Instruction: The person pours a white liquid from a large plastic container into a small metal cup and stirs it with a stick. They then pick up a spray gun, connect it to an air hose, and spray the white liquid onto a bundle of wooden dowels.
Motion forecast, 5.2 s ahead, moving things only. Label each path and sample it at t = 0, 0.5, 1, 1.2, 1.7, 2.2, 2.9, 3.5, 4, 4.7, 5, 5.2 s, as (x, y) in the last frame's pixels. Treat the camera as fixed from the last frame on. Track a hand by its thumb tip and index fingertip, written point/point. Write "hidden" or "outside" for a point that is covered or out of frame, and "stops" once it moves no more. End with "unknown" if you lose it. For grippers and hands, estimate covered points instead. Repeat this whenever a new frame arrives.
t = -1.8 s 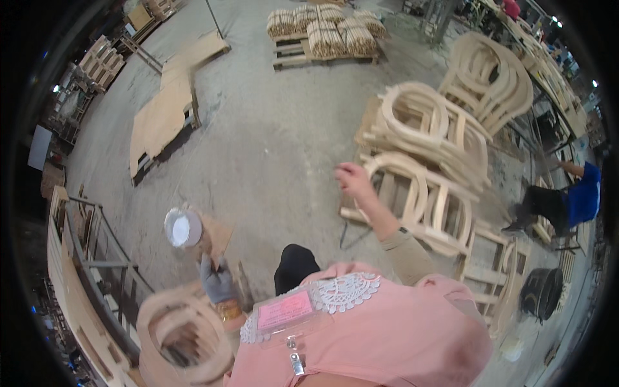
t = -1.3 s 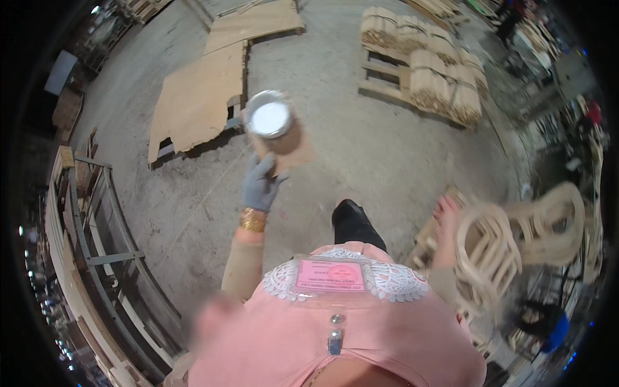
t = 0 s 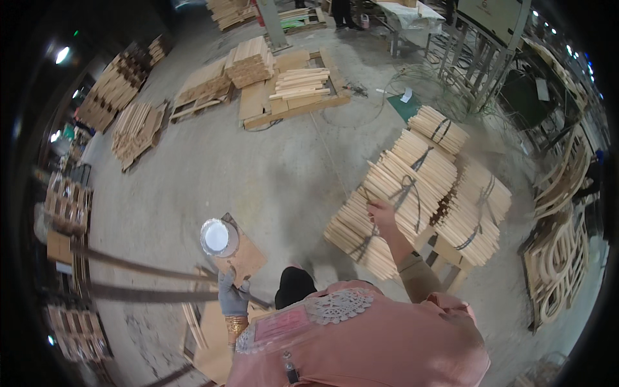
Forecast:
small metal cup: (219, 237) (260, 88) (326, 60) (349, 62) (393, 97) (389, 110) (390, 101) stops
small brown cardboard piece: (244, 257) (263, 113) (323, 79) (346, 78) (390, 110) (387, 121) stops
thin stirring stick: (368, 196) (383, 194) (382, 103) (392, 95) (415, 98) (407, 106) (399, 96) (406, 103) stops
metal pneumatic gun tool: (358, 90) (358, 90) (358, 90) (358, 90) (358, 90) (358, 90) (352, 91) (352, 89) (349, 73) (378, 60) (383, 54) (383, 63)
translucent air hose: hidden hidden (378, 101) (378, 101) (378, 101) (378, 101) (350, 125) (343, 125) (347, 109) (357, 84) (360, 100) (358, 98)
left hand: (233, 273)/(232, 263) (248, 108)/(251, 103) (312, 65)/(315, 64) (338, 64)/(340, 65) (387, 99)/(388, 100) (384, 114)/(384, 114) (340, 86)/(338, 84) (346, 82)/(343, 82) (358, 69)/(357, 66) (337, 85)/(338, 85) (359, 64)/(365, 70) (373, 59)/(381, 62)
right hand: (370, 205)/(369, 204) (368, 183)/(369, 184) (372, 90)/(374, 92) (383, 84)/(384, 86) (403, 88)/(405, 90) (402, 101)/(403, 102) (394, 94)/(395, 94) (356, 80)/(358, 83) (352, 68)/(351, 71) (375, 56)/(375, 58) (378, 55)/(386, 55) (378, 62)/(384, 61)

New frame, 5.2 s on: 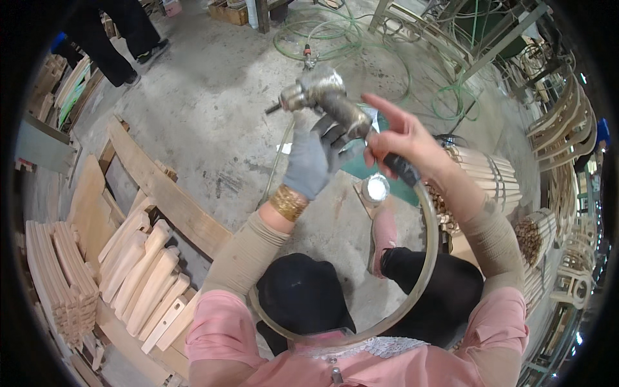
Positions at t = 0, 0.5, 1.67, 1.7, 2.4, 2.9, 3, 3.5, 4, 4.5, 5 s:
metal pneumatic gun tool: (324, 94) (387, 86) (463, 175) (464, 176) (461, 189) (461, 195) (460, 194) (459, 202) (427, 199) (418, 190) (414, 188)
dark metal mixing rod: hidden hidden (407, 126) (404, 123) (400, 143) (392, 145) (391, 146) (396, 160) (388, 183) (387, 186) (379, 174)
translucent air hose: (372, 329) (378, 294) (243, 204) (234, 200) (215, 220) (211, 228) (211, 229) (206, 219) (203, 222) (222, 220) (220, 237)
left hand: (298, 108)/(340, 106) (388, 119)/(395, 115) (403, 128)/(407, 132) (405, 125)/(410, 131) (398, 139)/(404, 141) (394, 144)/(398, 148) (393, 144)/(400, 147) (397, 159)/(402, 160) (389, 180)/(391, 180) (390, 183)/(390, 185) (431, 163)/(424, 152)
right hand: (374, 143)/(366, 103) (390, 117)/(385, 124) (457, 185)/(451, 187) (454, 188)/(448, 191) (443, 204)/(437, 208) (439, 214)/(433, 215) (438, 215)/(434, 218) (428, 221)/(428, 225) (401, 213)/(406, 217) (399, 210)/(406, 209) (407, 199)/(404, 190)

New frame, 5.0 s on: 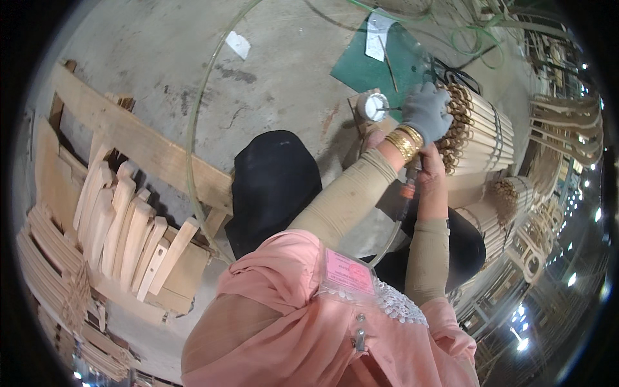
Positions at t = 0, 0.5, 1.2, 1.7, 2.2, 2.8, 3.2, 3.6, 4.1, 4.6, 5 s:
translucent air hose: (191, 164) (189, 175) (188, 169) (188, 167) (182, 166) (183, 160) (182, 170) (182, 172) (180, 159) (183, 151) (184, 146)
left hand: (450, 115)/(446, 100) (444, 123)/(440, 111) (447, 127)/(441, 111) (445, 127)/(442, 115) (445, 129)/(443, 115) (441, 127)/(437, 111) (438, 126)/(437, 112) (438, 128)/(438, 110) (310, 44)/(290, 34) (319, 53)/(303, 40) (315, 52)/(301, 40)
right hand: (413, 142)/(409, 127) (418, 134)/(402, 133) (416, 132)/(405, 130) (418, 134)/(409, 134) (410, 136)/(399, 135) (407, 126)/(397, 125) (405, 126)/(395, 126) (406, 122)/(400, 120) (392, 137)/(394, 141) stops

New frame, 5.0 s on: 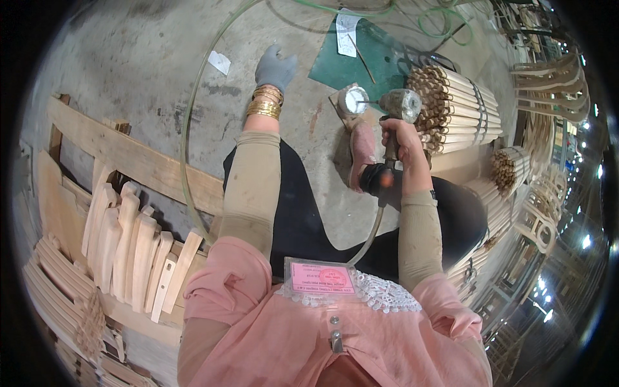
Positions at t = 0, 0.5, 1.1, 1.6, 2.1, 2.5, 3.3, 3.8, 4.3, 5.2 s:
translucent air hose: (184, 155) (187, 150) (189, 137) (190, 135) (192, 128) (191, 131) (184, 153) (196, 191) (185, 160) (184, 149)
left hand: (295, 55)/(281, 47) (293, 57)/(278, 47) (293, 56)/(279, 47) (293, 57)/(280, 47) (292, 56)/(278, 47) (290, 58)/(280, 48) (296, 61)/(289, 61) (296, 60)/(282, 51) stops

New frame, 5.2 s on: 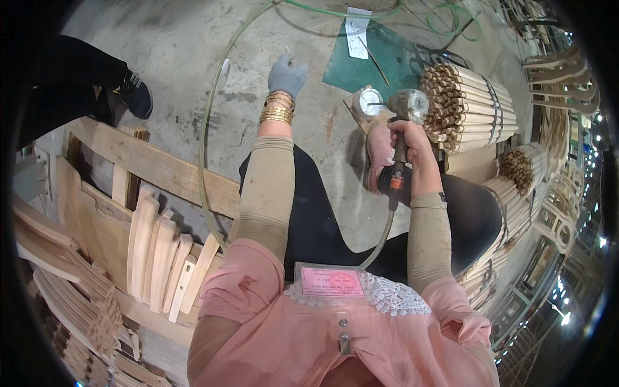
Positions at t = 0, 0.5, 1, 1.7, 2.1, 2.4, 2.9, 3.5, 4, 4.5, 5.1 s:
metal pneumatic gun tool: (408, 107) (408, 106) (423, 109) (406, 100) (408, 102) (407, 100) (406, 100) (404, 99) (410, 100) (408, 99) (411, 93)
translucent air hose: (202, 155) (203, 149) (211, 148) (199, 158) (201, 152) (203, 140) (199, 155) (200, 161) (203, 160) (202, 147) (206, 122)
left hand: (305, 64)/(292, 57) (307, 64)/(295, 56) (315, 65)/(306, 58) (303, 75)/(291, 69) (306, 77)/(292, 68) (301, 77)/(290, 71) (299, 81)/(287, 76) (294, 83)/(286, 80) (303, 88)/(293, 82) (303, 86)/(292, 83) (295, 85)/(289, 88)
right hand: (391, 124)/(391, 126) (390, 122)/(390, 125) (404, 128)/(402, 131) (388, 117)/(389, 119) (390, 118)/(391, 120) (387, 115)/(389, 119) (387, 116)/(388, 117) (387, 117)/(387, 120) (389, 113)/(389, 115) stops

